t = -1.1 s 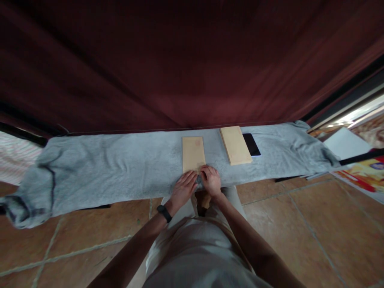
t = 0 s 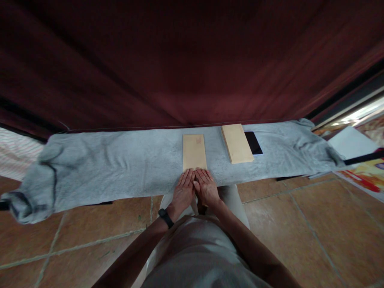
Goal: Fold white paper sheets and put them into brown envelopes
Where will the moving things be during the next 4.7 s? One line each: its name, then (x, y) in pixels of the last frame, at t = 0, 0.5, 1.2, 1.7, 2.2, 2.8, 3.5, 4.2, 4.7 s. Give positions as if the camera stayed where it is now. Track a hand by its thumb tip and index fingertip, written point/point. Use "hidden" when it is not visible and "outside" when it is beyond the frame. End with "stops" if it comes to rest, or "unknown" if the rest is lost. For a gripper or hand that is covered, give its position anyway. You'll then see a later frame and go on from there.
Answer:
brown paper envelope: (194, 153) (195, 153) (195, 153) (193, 152) (197, 143) (196, 152) stops
left hand: (193, 186)/(195, 173) (193, 186)/(190, 173) (188, 171)/(184, 162) (195, 171)/(193, 163) (202, 169)/(200, 166) (194, 169)/(192, 164) (188, 171)/(188, 163) (188, 171)/(189, 166) (197, 182)/(202, 173)
right hand: (195, 182)/(194, 172) (200, 182)/(199, 172) (201, 180)/(200, 171) (204, 172)/(200, 164) (205, 167)/(204, 172) (202, 174)/(198, 176) (196, 181)/(194, 171) (201, 180)/(199, 171) (203, 181)/(199, 171)

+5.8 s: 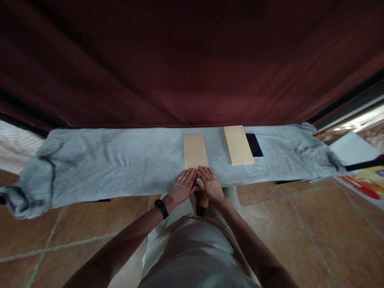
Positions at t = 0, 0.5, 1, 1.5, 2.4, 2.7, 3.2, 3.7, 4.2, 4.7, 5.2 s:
brown paper envelope: (195, 153) (194, 151) (194, 152) (194, 153) (195, 154) (194, 152) (195, 152) (195, 152) (196, 142) (192, 152) (191, 152)
left hand: (196, 186)/(197, 174) (196, 186)/(198, 174) (196, 185)/(197, 174) (197, 185)/(197, 173) (197, 184)/(198, 171) (197, 184)/(199, 172) (195, 181)/(199, 172) (196, 179)/(199, 171) (196, 164)/(198, 161) (198, 169)/(199, 171) (199, 170)/(200, 161)
right hand: (198, 180)/(196, 171) (198, 167)/(196, 158) (199, 153)/(198, 146) (190, 155)/(187, 148) (191, 148)/(188, 141) (195, 164)/(191, 155) (209, 172)/(206, 165) (207, 168)/(207, 172) (206, 161)/(202, 160) (200, 179)/(195, 169) (197, 182)/(195, 173)

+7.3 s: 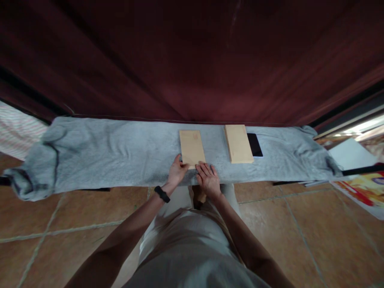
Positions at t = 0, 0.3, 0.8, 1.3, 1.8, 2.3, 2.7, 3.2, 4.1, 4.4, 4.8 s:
left hand: (189, 165)/(183, 155) (191, 165)/(187, 162) (193, 166)/(188, 163) (195, 163)/(191, 160) (195, 165)/(188, 161) (190, 167)/(187, 162) (189, 166)/(184, 161) (192, 172)/(195, 171) (189, 177)/(194, 171) (184, 178)/(190, 171) (186, 174)/(188, 171)
right hand: (198, 176)/(196, 166) (197, 175)/(196, 165) (197, 170)/(193, 164) (208, 166)/(210, 155) (202, 164)/(204, 167) (208, 169)/(209, 161) (195, 177)/(193, 168) (196, 178)/(193, 168) (196, 178)/(194, 168) (200, 178)/(199, 168) (200, 178)/(199, 168)

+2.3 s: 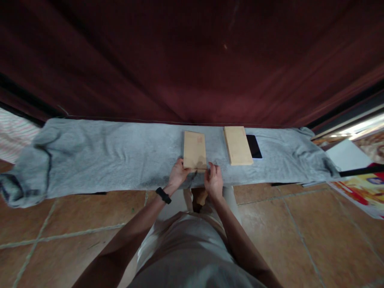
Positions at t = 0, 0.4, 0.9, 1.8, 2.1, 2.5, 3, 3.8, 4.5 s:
brown paper envelope: (195, 150) (195, 151) (194, 151) (195, 152) (195, 152) (195, 152) (195, 153) (196, 152) (205, 150)
left hand: (189, 169)/(186, 164) (188, 169)/(183, 164) (192, 175)/(194, 173) (188, 180)/(193, 173) (183, 181)/(189, 174) (185, 177)/(187, 173) (185, 178)/(189, 174) unknown
right hand: (207, 172)/(208, 164) (194, 180)/(192, 171) (195, 181)/(192, 171) (195, 181)/(193, 171) (199, 181)/(198, 171) (200, 181)/(199, 171) (199, 180)/(198, 170) (199, 178)/(198, 170) (205, 167)/(204, 172)

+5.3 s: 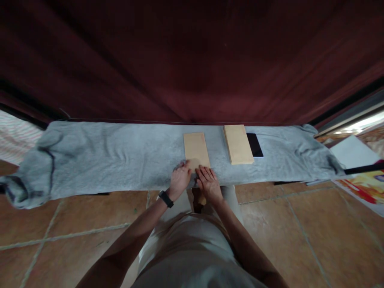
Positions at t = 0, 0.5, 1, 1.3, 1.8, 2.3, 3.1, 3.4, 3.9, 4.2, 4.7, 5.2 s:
brown paper envelope: (196, 151) (196, 151) (196, 152) (196, 151) (197, 151) (196, 151) (196, 151) (196, 150) (195, 147) (197, 146) (203, 145) (199, 156)
left hand: (189, 170)/(191, 162) (195, 183)/(202, 172) (199, 187)/(202, 173) (197, 188)/(201, 173) (190, 188)/(195, 174) (194, 185)/(197, 173) (186, 184)/(193, 172) (186, 184)/(192, 171) (188, 168)/(186, 162) (197, 170)/(196, 171) (202, 168)/(201, 167) (188, 143)/(181, 129)
right hand: (198, 180)/(196, 170) (201, 181)/(198, 171) (208, 180)/(205, 169) (201, 179)/(198, 170) (206, 180)/(204, 170) (205, 178)/(202, 170) (210, 170)/(208, 165) (209, 167)/(208, 165) (206, 166)/(208, 165) (210, 166)/(212, 166) (208, 164)/(209, 170) (210, 169)/(213, 177)

